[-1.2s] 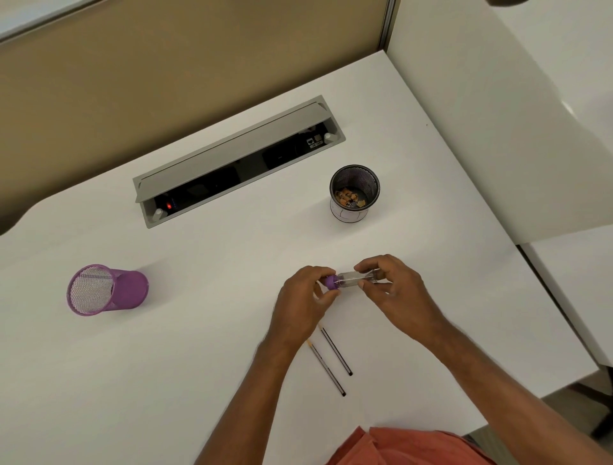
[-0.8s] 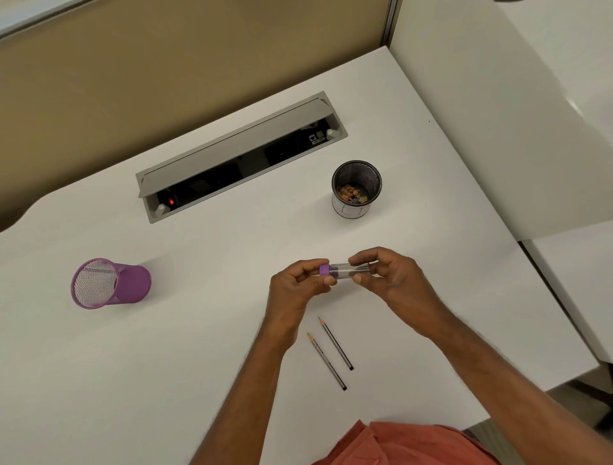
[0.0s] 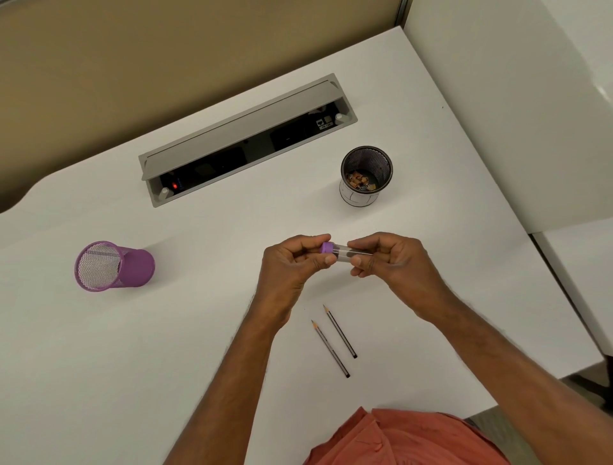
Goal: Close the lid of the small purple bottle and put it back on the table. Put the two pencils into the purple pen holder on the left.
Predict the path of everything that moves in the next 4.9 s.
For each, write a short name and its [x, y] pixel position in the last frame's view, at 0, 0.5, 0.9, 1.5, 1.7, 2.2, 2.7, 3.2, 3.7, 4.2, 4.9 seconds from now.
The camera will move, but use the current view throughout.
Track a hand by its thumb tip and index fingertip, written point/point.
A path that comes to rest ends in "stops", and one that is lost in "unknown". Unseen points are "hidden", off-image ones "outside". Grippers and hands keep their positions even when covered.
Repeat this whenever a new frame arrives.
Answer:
small clear bottle with purple lid: [345, 252] [328, 263] [306, 231] [295, 202] stops
black and silver pencil: [331, 349] [331, 349] [331, 349] [331, 349] [331, 349] [331, 349] [331, 349] [323, 351] [244, 330] [58, 267] [105, 264]
black and silver pencil: [340, 332] [340, 332] [340, 332] [340, 332] [340, 332] [340, 332] [340, 332] [344, 335] [263, 318] [71, 256] [107, 262]
left hand: [332, 259]/[327, 238] [319, 265]/[318, 247] [280, 242]/[264, 222] [276, 238]/[260, 216] [276, 239]/[260, 216] [284, 267]/[267, 244] [322, 344]/[300, 331] [328, 353]/[312, 357] [245, 340]/[243, 330] [53, 272]/[49, 265] [93, 259]/[97, 259]
right hand: [355, 260]/[351, 246] [334, 270]/[328, 260] [312, 236]/[311, 224] [301, 207]/[302, 196] [301, 211]/[302, 195] [319, 248]/[320, 225] [336, 338]/[343, 324] [348, 345]/[348, 331] [265, 330]/[256, 314] [60, 252]/[65, 252] [96, 260]/[109, 253]

